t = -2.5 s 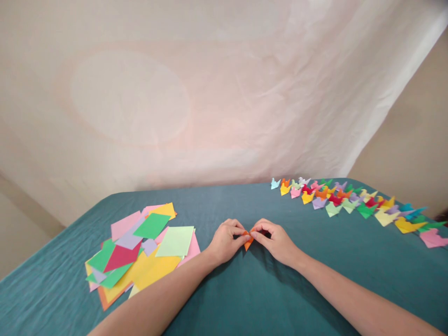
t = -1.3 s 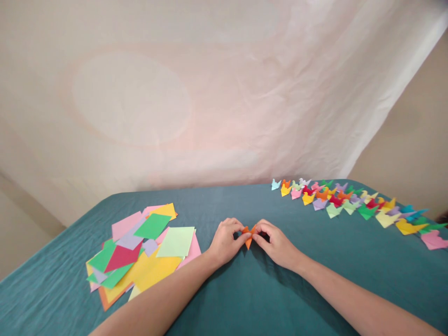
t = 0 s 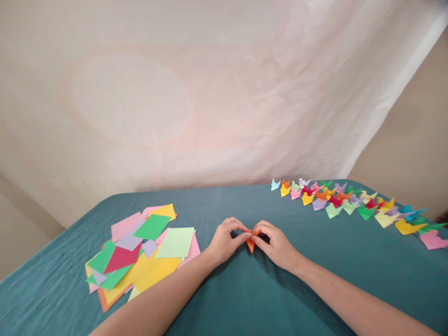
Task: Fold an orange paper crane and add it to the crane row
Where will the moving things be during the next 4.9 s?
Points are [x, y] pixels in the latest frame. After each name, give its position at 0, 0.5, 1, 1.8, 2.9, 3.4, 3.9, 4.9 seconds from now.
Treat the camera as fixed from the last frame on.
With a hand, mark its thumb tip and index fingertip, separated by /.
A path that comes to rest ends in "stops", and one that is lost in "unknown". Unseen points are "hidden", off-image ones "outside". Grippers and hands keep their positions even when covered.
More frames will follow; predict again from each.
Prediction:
left hand: [249, 234]/[250, 235] [249, 233]/[249, 236] [248, 232]/[247, 234] [251, 236]/[249, 236] [248, 235]/[247, 238] [250, 238]/[249, 237] [249, 238]/[250, 239] [236, 235]/[247, 231]

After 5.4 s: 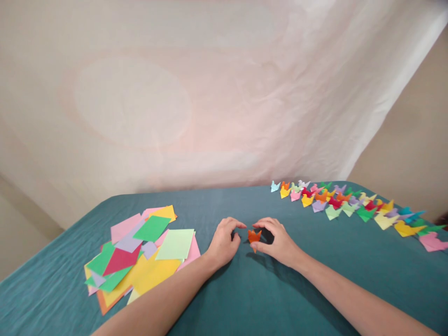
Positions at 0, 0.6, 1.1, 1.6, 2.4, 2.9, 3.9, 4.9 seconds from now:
orange paper crane: [254, 238] [253, 237] [254, 236] [286, 222] [344, 216] [343, 216] [344, 215] [251, 239]
left hand: [235, 236]/[246, 229] [234, 235]/[246, 228] [233, 234]/[245, 229] [234, 233]/[244, 228] [236, 231]/[245, 228] [237, 231]/[245, 229] [236, 232]/[245, 229] [255, 249]/[253, 245]
right hand: [254, 245]/[254, 228] [259, 241]/[254, 231] [257, 241]/[253, 229] [295, 220]/[292, 221] [352, 216]/[348, 217] [350, 218]/[347, 218] [349, 217]/[350, 216] [257, 241]/[257, 246]

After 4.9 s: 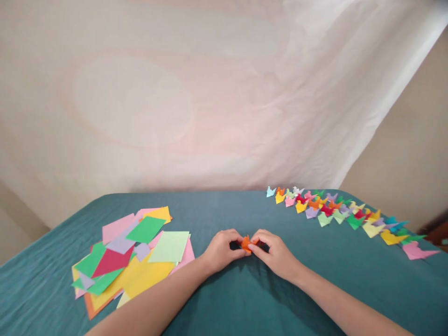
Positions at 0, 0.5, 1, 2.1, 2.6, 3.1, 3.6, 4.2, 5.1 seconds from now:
left hand: [249, 254]/[247, 250] [245, 250]/[246, 250] [249, 250]/[246, 251] [246, 241]/[245, 246] [244, 239]/[245, 240] [243, 241]/[245, 243] [245, 247]/[246, 248] [240, 250]/[248, 249] [232, 248]/[244, 242]
right hand: [251, 246]/[251, 250] [255, 243]/[253, 248] [252, 247]/[249, 249] [254, 241]/[254, 247] [254, 244]/[257, 251] [258, 241]/[255, 238] [251, 251]/[251, 250] [249, 264]/[246, 240] [257, 249]/[253, 247]

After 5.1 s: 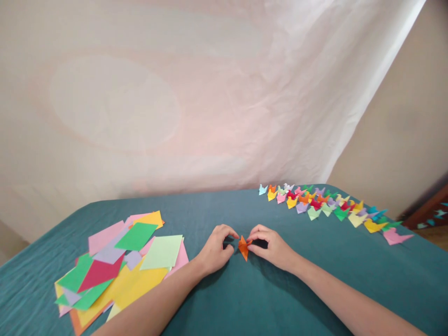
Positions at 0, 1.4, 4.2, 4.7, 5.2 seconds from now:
orange paper crane: [244, 246] [299, 217] [329, 222] stops
left hand: [226, 248]/[238, 241] [227, 246]/[241, 238] [199, 243]/[202, 234] [101, 238]/[95, 233] [105, 230]/[93, 237]
right hand: [251, 247]/[247, 245] [307, 218]/[304, 219] unknown

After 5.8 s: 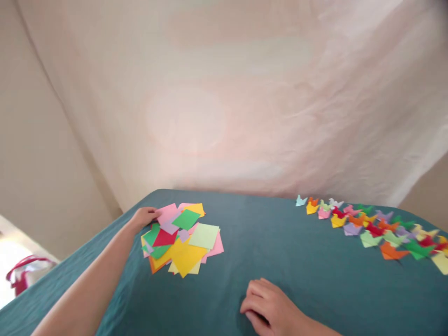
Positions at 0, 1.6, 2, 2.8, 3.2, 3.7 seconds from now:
left hand: [164, 214]/[159, 217] [158, 232]/[151, 231] [157, 225]/[152, 228] [168, 224]/[168, 216] [179, 233]/[198, 218] [186, 221]/[190, 218]

